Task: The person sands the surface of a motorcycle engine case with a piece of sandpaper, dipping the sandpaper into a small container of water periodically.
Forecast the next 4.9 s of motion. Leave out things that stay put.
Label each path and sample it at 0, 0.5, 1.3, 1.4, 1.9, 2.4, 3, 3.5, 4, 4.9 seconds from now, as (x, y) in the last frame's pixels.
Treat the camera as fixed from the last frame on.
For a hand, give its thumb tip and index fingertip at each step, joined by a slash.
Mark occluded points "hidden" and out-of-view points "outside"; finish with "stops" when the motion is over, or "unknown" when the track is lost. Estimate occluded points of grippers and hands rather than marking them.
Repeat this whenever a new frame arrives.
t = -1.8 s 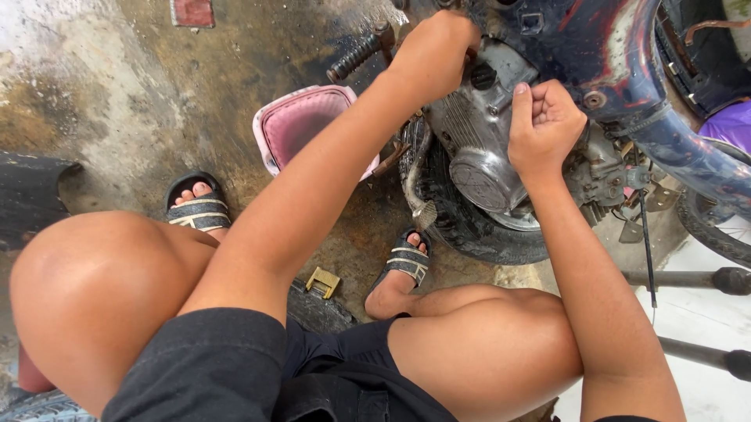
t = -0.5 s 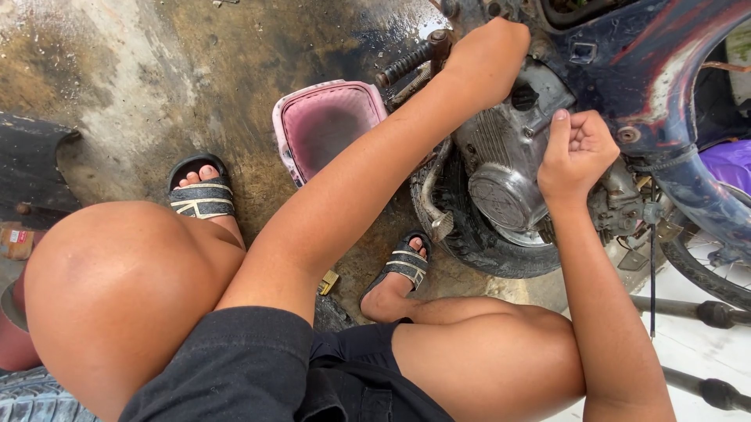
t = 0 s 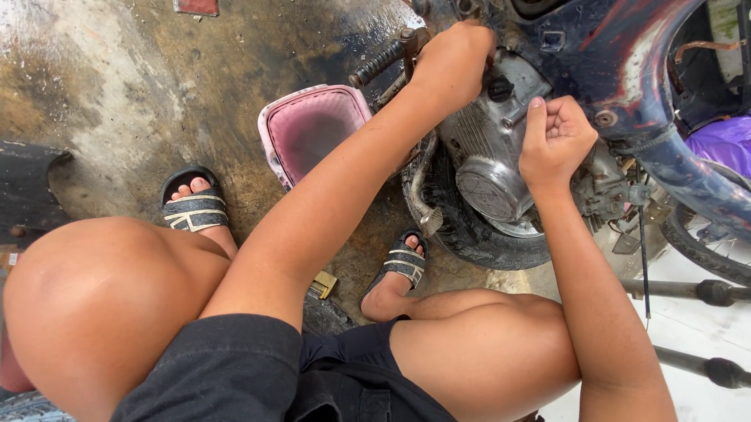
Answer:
folded reddish-brown sandpaper: hidden hidden (483, 63) (485, 53) (481, 57) hidden hidden hidden (476, 77) (467, 85)
left hand: (465, 68)/(481, 64) (469, 62)/(477, 69) (472, 64)/(482, 70) (478, 51)/(489, 56) (474, 60)/(485, 65) (438, 85)/(458, 91) (464, 65)/(467, 80) (446, 74)/(458, 82) (454, 71)/(468, 81) (456, 76)/(468, 88)

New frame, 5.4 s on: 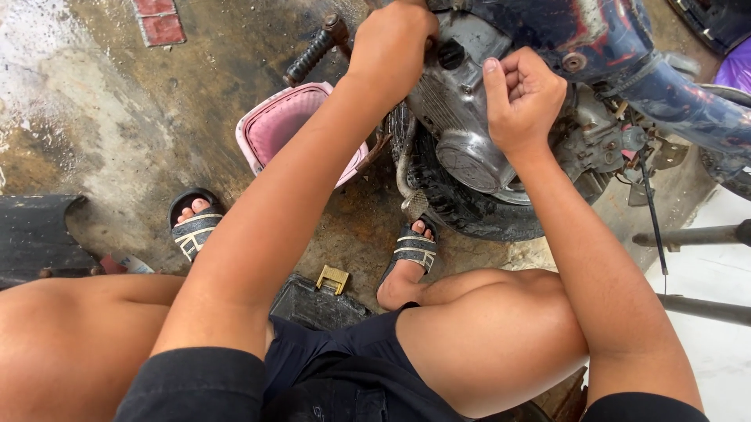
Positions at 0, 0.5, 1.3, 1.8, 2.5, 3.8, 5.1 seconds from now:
folded reddish-brown sandpaper: (429, 45) (417, 61) (399, 27) outside hidden hidden hidden
left hand: (401, 46)/(423, 52) (407, 51)/(423, 61) (401, 45)/(415, 53) outside (413, 38)/(422, 49) (408, 41)/(419, 45) (408, 48)/(419, 54)

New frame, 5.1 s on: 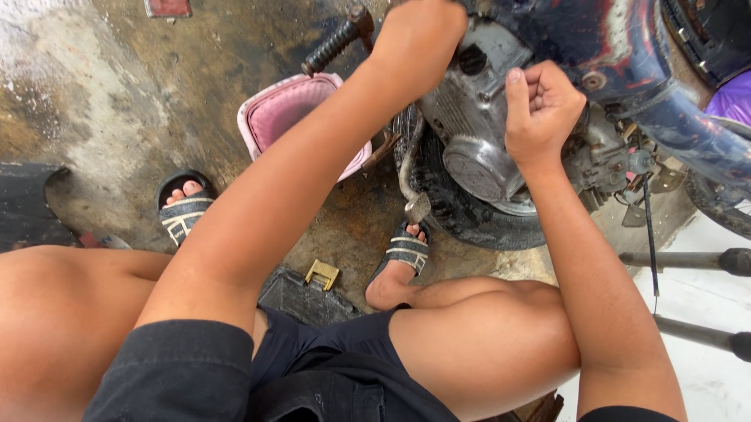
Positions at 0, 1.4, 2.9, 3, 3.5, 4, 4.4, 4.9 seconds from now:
folded reddish-brown sandpaper: hidden hidden (380, 26) (393, 22) hidden hidden hidden (451, 30)
left hand: (426, 47)/(436, 54) (429, 48)/(446, 45) (374, 28)/(397, 11) (387, 27)/(404, 8) (436, 53)/(450, 59) (433, 48)/(448, 52) (444, 48)/(462, 42) (451, 30)/(459, 41)
right hand: (516, 68)/(516, 98) (513, 67)/(512, 94) (422, 55)/(442, 43) (431, 61)/(446, 60) (470, 57)/(487, 60) (470, 54)/(485, 58) (470, 52)/(485, 61) (477, 58)/(487, 61)

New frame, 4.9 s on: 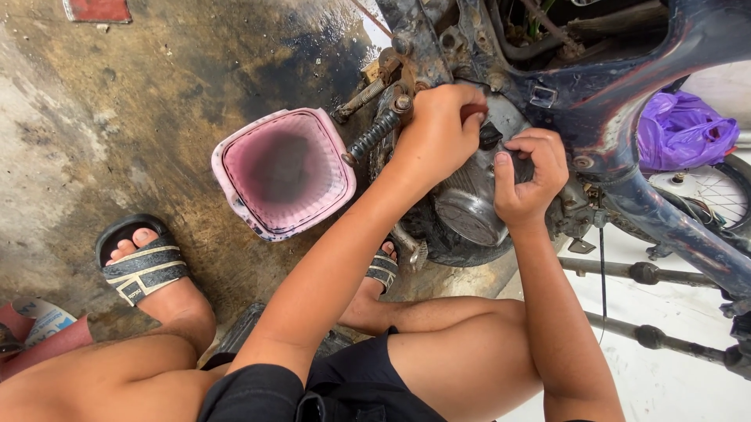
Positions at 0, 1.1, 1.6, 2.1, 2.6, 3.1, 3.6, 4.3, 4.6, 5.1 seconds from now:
folded reddish-brown sandpaper: (472, 111) hidden (487, 116) (480, 121) (486, 115) (480, 118) (454, 124) (478, 114) (486, 101) (480, 116)
left hand: (471, 112)/(479, 123) (452, 128)/(478, 105) (469, 128)/(484, 111) (468, 135)/(480, 117) (476, 126)/(491, 110) (471, 127)/(485, 113) (437, 146)/(454, 113) (469, 123)/(485, 103) (466, 113)/(485, 87) (462, 124)/(487, 106)

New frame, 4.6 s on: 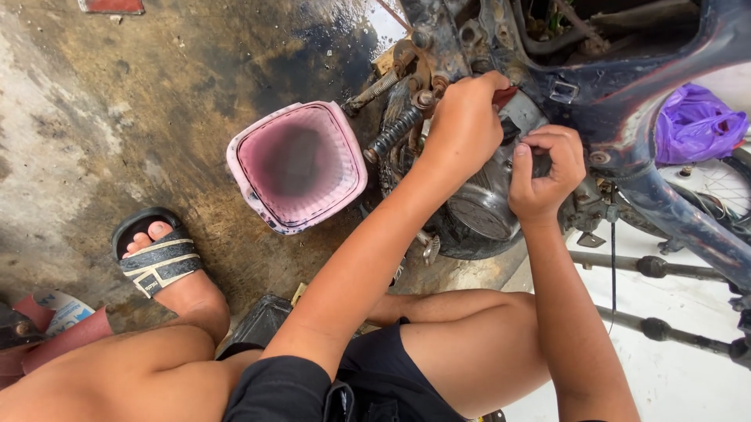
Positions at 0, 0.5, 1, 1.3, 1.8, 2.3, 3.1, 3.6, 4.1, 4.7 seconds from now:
folded reddish-brown sandpaper: (503, 96) (498, 111) (505, 111) (499, 116) (511, 108) (502, 128) (565, 110) (516, 106) (521, 103) (525, 109)
left hand: (483, 108)/(502, 81) (479, 119)/(505, 101) (487, 116)/(507, 104) (487, 122)/(504, 110) (494, 108)/(519, 98) (481, 135)/(503, 119) (522, 107)/(544, 101) (512, 112)/(521, 107) (515, 113)/(518, 111) (511, 110)/(516, 118)
right hand: (524, 143)/(523, 144) (524, 142)/(523, 143) (523, 136)/(522, 144) (525, 138)/(522, 146) (524, 137)/(524, 145) (528, 136)/(524, 145) (538, 150)/(534, 153) (562, 160)/(542, 163) (550, 147)/(538, 152) (540, 144)/(533, 147)

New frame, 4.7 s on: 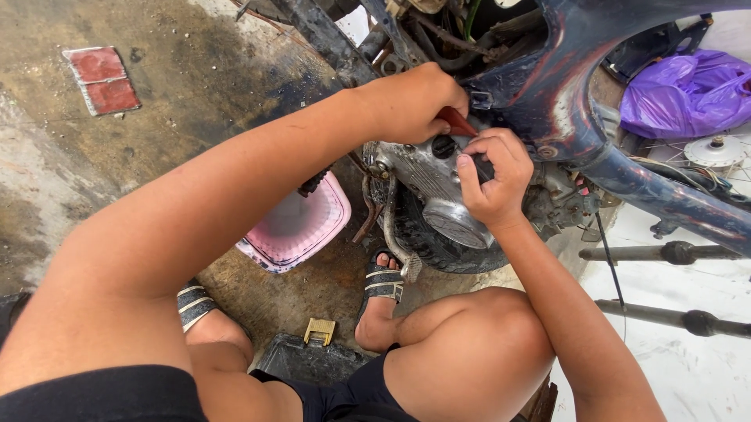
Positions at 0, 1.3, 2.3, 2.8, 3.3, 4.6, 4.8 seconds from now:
folded reddish-brown sandpaper: (456, 122) (445, 131) (463, 124) (456, 123) (459, 123) (466, 133) (469, 135)
left hand: (443, 126)/(451, 131) (423, 125)/(430, 132) (446, 122)/(453, 129) (441, 121)/(446, 127) (443, 122)/(445, 128) (434, 119)/(450, 123) (435, 118)/(444, 129)
right hand: (465, 153)/(465, 157) (485, 162)/(487, 138) (478, 158)/(481, 135) (478, 158)/(480, 136) (479, 157)/(481, 134) (468, 154)/(475, 136) (465, 155)/(471, 136)

